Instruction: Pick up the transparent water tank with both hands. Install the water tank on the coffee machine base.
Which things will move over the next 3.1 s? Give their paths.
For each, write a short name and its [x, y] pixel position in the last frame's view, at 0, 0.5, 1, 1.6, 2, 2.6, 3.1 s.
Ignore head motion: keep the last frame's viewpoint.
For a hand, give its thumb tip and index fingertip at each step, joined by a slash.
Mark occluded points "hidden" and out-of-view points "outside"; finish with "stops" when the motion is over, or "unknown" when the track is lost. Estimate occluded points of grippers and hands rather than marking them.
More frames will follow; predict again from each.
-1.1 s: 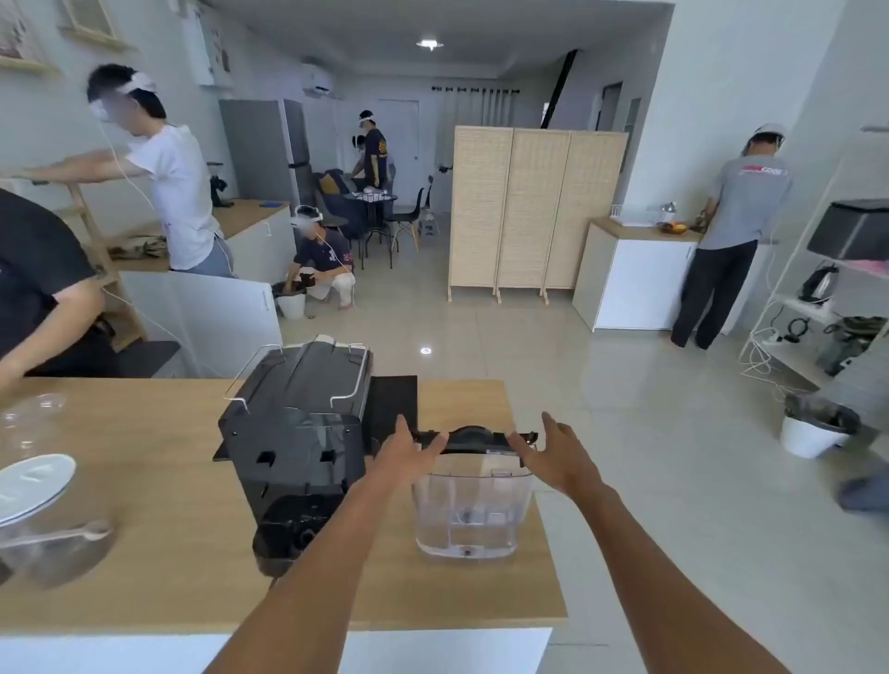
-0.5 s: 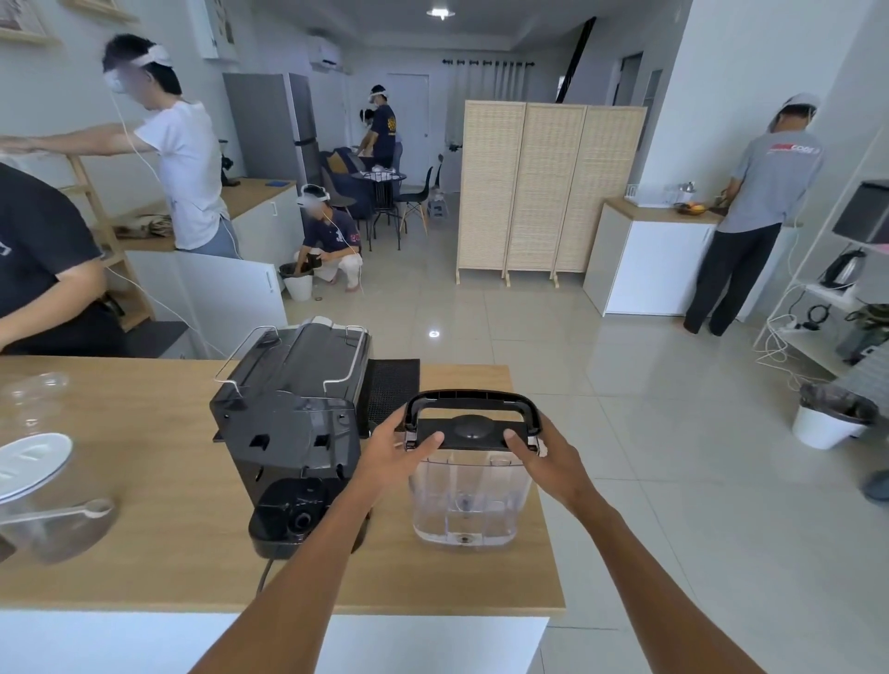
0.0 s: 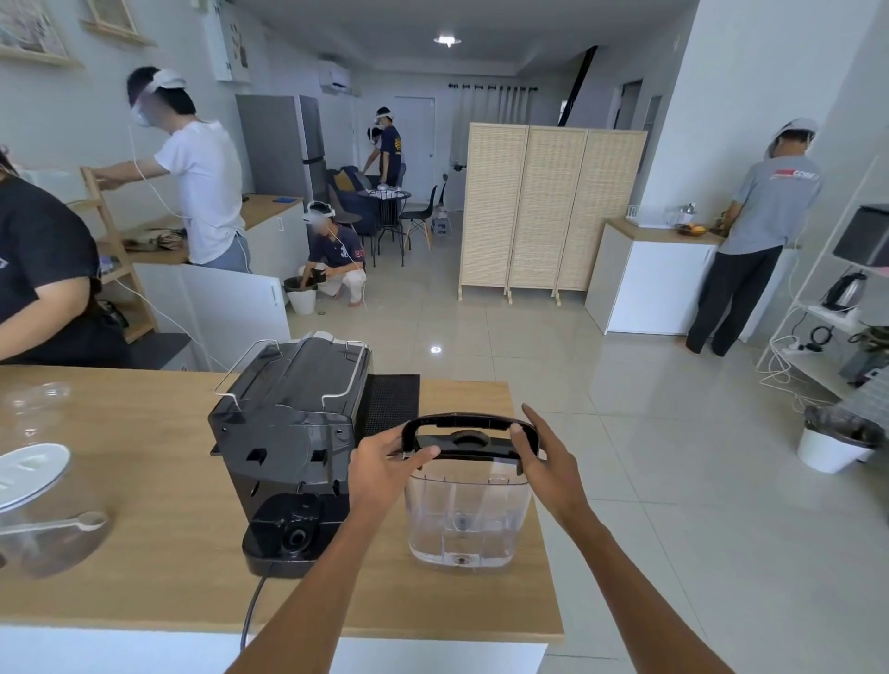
transparent water tank with black lid: [467, 500] [467, 500] [469, 500] [468, 497] [436, 497] [280, 484] [261, 474]
left hand: [438, 451]/[421, 427] [414, 414]/[424, 440] [414, 457]/[424, 422] [451, 504]/[431, 423] [420, 505]/[390, 419] [251, 498]/[216, 414] [238, 468]/[201, 399]
right hand: [515, 427]/[523, 404] [521, 420]/[523, 404] [510, 466]/[533, 423] [490, 505]/[524, 432] [466, 505]/[514, 422] [302, 497]/[374, 413] [284, 473]/[346, 400]

